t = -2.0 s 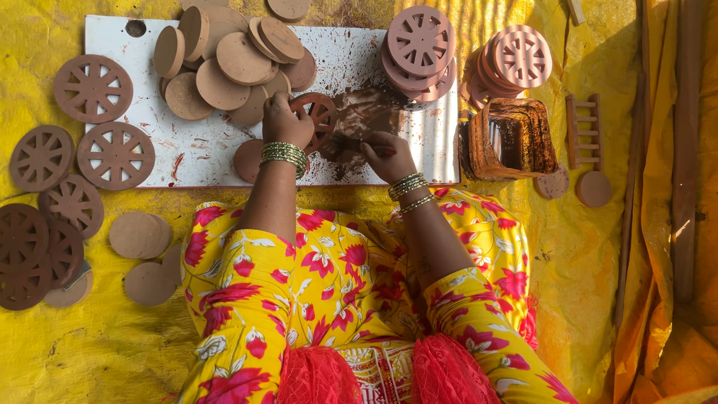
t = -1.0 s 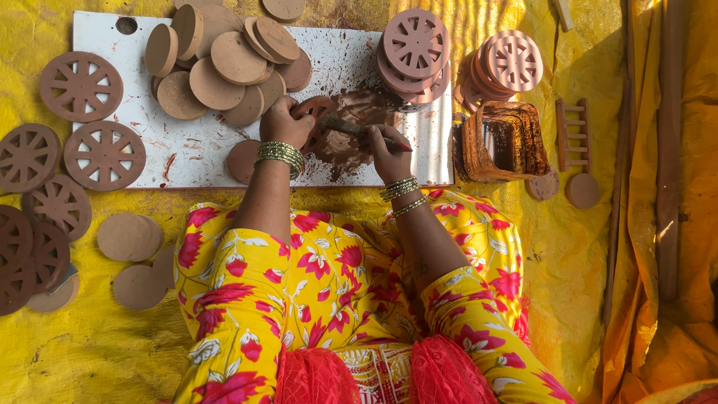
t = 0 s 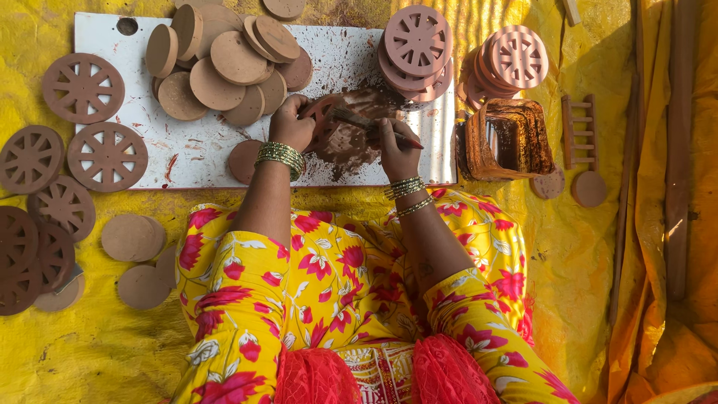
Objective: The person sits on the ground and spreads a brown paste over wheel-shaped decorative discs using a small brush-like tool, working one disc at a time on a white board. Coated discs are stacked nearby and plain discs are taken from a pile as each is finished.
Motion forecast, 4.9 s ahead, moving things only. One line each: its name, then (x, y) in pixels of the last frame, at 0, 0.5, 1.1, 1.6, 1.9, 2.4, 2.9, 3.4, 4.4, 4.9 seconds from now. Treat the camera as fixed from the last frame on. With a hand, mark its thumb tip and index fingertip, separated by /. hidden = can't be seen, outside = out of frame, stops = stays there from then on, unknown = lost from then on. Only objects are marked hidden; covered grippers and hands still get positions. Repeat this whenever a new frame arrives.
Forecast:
small brown spoked wheel disc: (319, 119) (319, 118) (316, 120) (303, 108) (294, 112) (309, 102) (326, 108) (324, 109) (337, 110) (340, 111)
paintbrush with red-tipped handle: (376, 128) (363, 131) (363, 137) (370, 138) (372, 142) (386, 151) (376, 125) (367, 122) (370, 123) (370, 129)
left hand: (311, 118)/(312, 105) (306, 119)/(307, 105) (303, 121)/(310, 107) (291, 110)/(298, 95) (293, 99)/(282, 102) (299, 106)/(290, 99) (312, 114)/(308, 96) (308, 113)/(305, 91) (321, 119)/(324, 95) (319, 124)/(326, 96)
right hand: (384, 121)/(376, 122) (369, 128)/(365, 129) (360, 141)/(361, 136) (364, 140)/(367, 137) (372, 144)/(373, 140) (385, 149)/(388, 147) (381, 129)/(380, 123) (375, 128)/(371, 121) (370, 121)/(372, 127) (372, 126)/(373, 129)

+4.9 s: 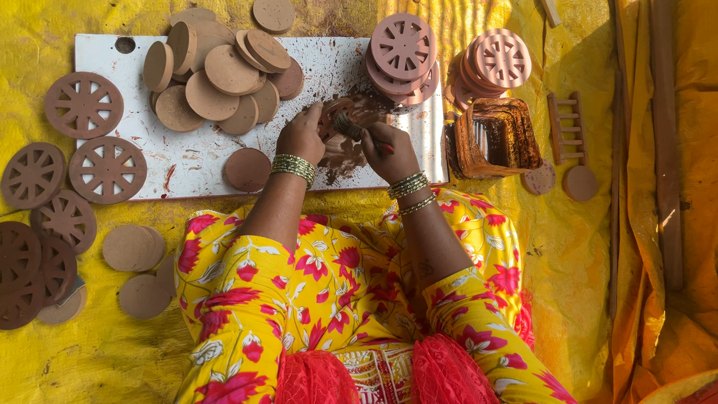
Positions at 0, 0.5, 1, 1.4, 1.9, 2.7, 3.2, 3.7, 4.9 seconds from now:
small brown spoked wheel disc: (333, 119) (333, 119) (322, 118) (324, 122) (326, 121) (329, 120) (327, 120) (322, 120) (318, 116)
paintbrush with red-tipped handle: (363, 135) (364, 132) (355, 134) (356, 134) (362, 138) (362, 137) (350, 141) stops
left hand: (314, 132)/(319, 105) (316, 129)/(320, 106) (304, 126)/(303, 108) (301, 128)/(304, 108) (305, 132)/(311, 109) (306, 130)/(316, 107) (305, 128)/(308, 106) (301, 126)/(301, 109) (302, 126)/(300, 114)
right hand: (365, 131)/(366, 134) (362, 134)/(364, 134) (355, 139)/(355, 132) (355, 139)/(355, 132) (361, 141)/(361, 136) (360, 136)/(360, 131) (350, 147)/(346, 137) (344, 151)/(341, 136) (347, 153)/(346, 144)

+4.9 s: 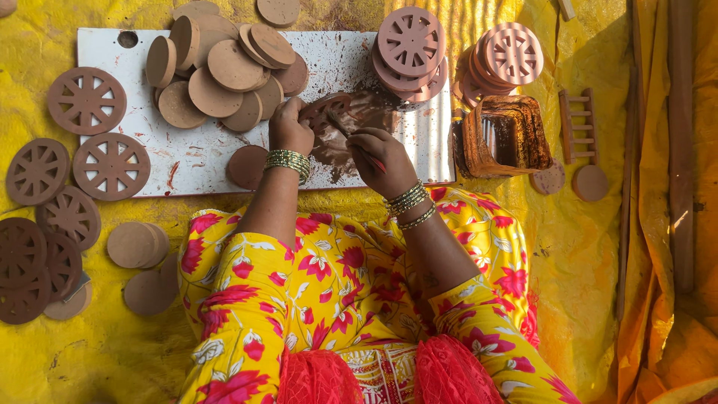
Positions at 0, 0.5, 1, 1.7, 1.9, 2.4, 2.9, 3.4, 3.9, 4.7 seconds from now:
paintbrush with red-tipped handle: (355, 140) (351, 137) (369, 130) (373, 132) (366, 129) (364, 129) (363, 130) (365, 132) (359, 135) (370, 126)
left hand: (306, 121)/(305, 110) (306, 121)/(307, 110) (301, 122)/(299, 107) (302, 124)/(306, 105) (303, 125)/(307, 107) (305, 128)/(309, 108) (302, 126)/(307, 109) (303, 125)/(308, 107) (326, 124)/(322, 105) (315, 113)/(315, 100)
right hand: (352, 150)/(351, 141) (348, 147)/(348, 135) (368, 134)/(369, 126) (372, 127)/(372, 126) (365, 127)/(366, 122) (360, 128)/(361, 124) (360, 129)/(361, 124) (364, 131)/(365, 128) (356, 138)/(356, 129) (370, 124)/(370, 120)

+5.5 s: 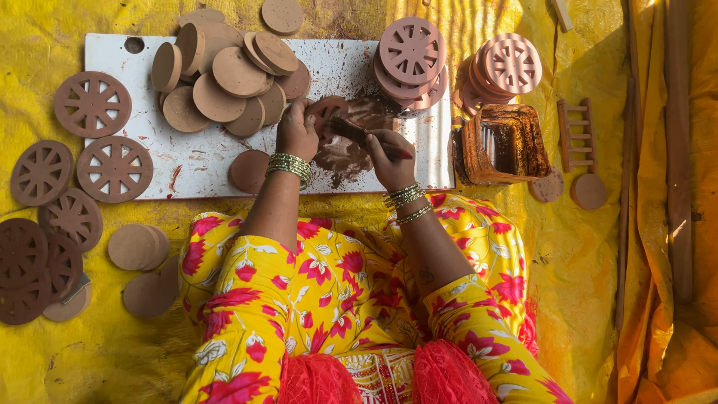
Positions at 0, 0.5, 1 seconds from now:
paintbrush with red-tipped handle: (369, 139) (354, 142) (356, 138)
left hand: (311, 116)/(310, 105) (308, 104)/(308, 100) (296, 101)/(299, 94)
right hand: (369, 136)/(369, 134) (354, 145)/(354, 139) (360, 137)/(357, 131)

